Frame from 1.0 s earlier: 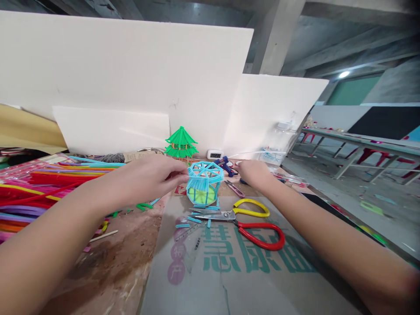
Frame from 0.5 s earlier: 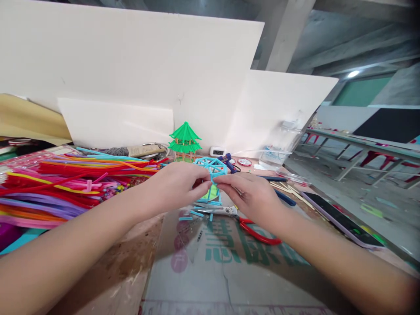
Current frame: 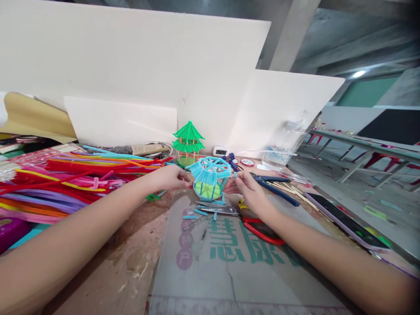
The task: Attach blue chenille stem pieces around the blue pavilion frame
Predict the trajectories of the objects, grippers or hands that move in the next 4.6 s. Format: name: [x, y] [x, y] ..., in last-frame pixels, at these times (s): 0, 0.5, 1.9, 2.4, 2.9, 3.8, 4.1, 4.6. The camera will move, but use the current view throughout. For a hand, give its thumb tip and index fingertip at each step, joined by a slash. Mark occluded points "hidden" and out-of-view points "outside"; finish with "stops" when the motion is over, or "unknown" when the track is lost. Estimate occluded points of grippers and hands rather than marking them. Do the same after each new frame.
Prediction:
left hand: [188, 186]/[188, 187] [206, 186]/[198, 191] [221, 158]/[213, 161] [220, 166]/[215, 170] [220, 168]/[214, 172] [227, 167]/[217, 171] stops
right hand: [233, 177]/[234, 182] [236, 170]/[238, 175] [230, 173]/[232, 180] [227, 173]/[228, 181] [223, 175]/[225, 184] stops

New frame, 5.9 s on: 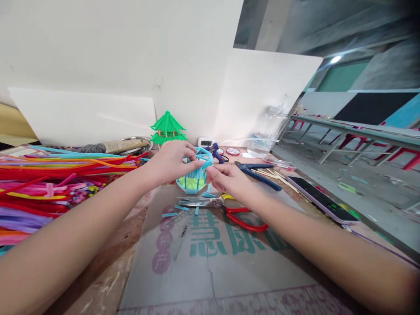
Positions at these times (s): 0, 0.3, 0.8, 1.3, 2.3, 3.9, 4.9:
right hand: [206, 168]/[208, 184] [200, 175]/[202, 186] [200, 174]/[203, 184] [200, 171]/[201, 184] [231, 158]/[229, 160] unknown

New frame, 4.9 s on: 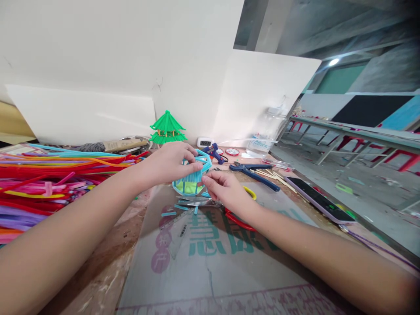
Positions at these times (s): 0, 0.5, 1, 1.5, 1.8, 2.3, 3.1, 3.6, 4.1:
blue pavilion frame: [192, 177] [192, 177] [194, 176] [196, 174] [197, 174] [196, 174] [197, 174] [197, 170] [201, 169]
left hand: [202, 164]/[196, 171] [203, 166]/[198, 172] [203, 168]/[197, 172] [202, 164]/[194, 169] [202, 165]/[194, 170] [202, 168]/[194, 169] [202, 163]/[196, 169] [184, 146]/[179, 153] [170, 167]/[162, 172]
right hand: [201, 178]/[200, 187] [201, 177]/[201, 187] [207, 172]/[213, 174] [205, 178]/[207, 187] [205, 178]/[208, 187] [205, 178]/[208, 187] [205, 177]/[208, 187] [211, 171]/[213, 180] [211, 172]/[213, 180]

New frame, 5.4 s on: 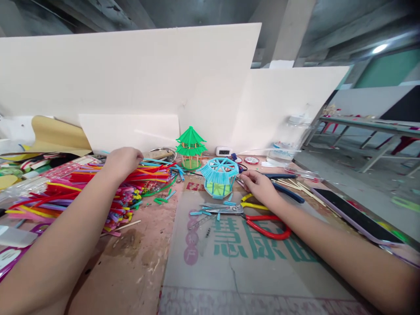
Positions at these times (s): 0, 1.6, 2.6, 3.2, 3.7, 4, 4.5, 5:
long blue chenille stem: [152, 161] [213, 192] [284, 219] [292, 212] [299, 222] [282, 221] stops
left hand: [142, 159]/[142, 160] [214, 245]/[208, 223] [226, 225]/[221, 226] [226, 229]/[224, 231] [223, 219]/[222, 220] [226, 220]/[225, 223] [227, 223]/[232, 223] [225, 220]/[229, 227]
right hand: [240, 176]/[239, 180] [217, 193]/[213, 187] [237, 212]/[229, 210] [244, 198]/[243, 205] [244, 205]/[234, 201] [232, 214]/[230, 214] [234, 214]/[228, 212] [237, 215]/[226, 213]

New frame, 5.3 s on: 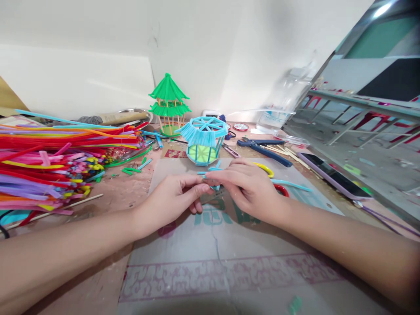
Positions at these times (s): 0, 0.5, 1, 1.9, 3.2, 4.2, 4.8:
long blue chenille stem: [275, 181] [275, 181] [275, 181] [275, 181] [236, 179] stops
right hand: [225, 181]/[206, 177] [226, 181]/[206, 180] [226, 183]/[208, 180] [226, 181]/[209, 182] [221, 180]/[218, 180] [225, 181]/[223, 179] [224, 181]/[222, 180]

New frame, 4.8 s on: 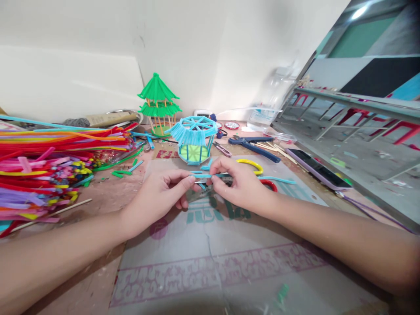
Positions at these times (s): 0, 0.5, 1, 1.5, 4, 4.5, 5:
red and yellow scissors: [253, 171] [253, 171] [253, 171] [253, 171] hidden [231, 165] [228, 169]
long blue chenille stem: [224, 176] [224, 176] [266, 175] [281, 171] [208, 84] [224, 136] [223, 143]
left hand: [198, 178]/[199, 189] [198, 179]/[199, 190] [195, 191]/[196, 164] [216, 177]/[219, 166] [170, 101]/[170, 117] [196, 142]/[191, 155] [196, 151]/[193, 160]
right hand: [214, 179]/[212, 178] [214, 179]/[213, 179] [217, 176]/[215, 176] [221, 169]/[220, 169] unknown

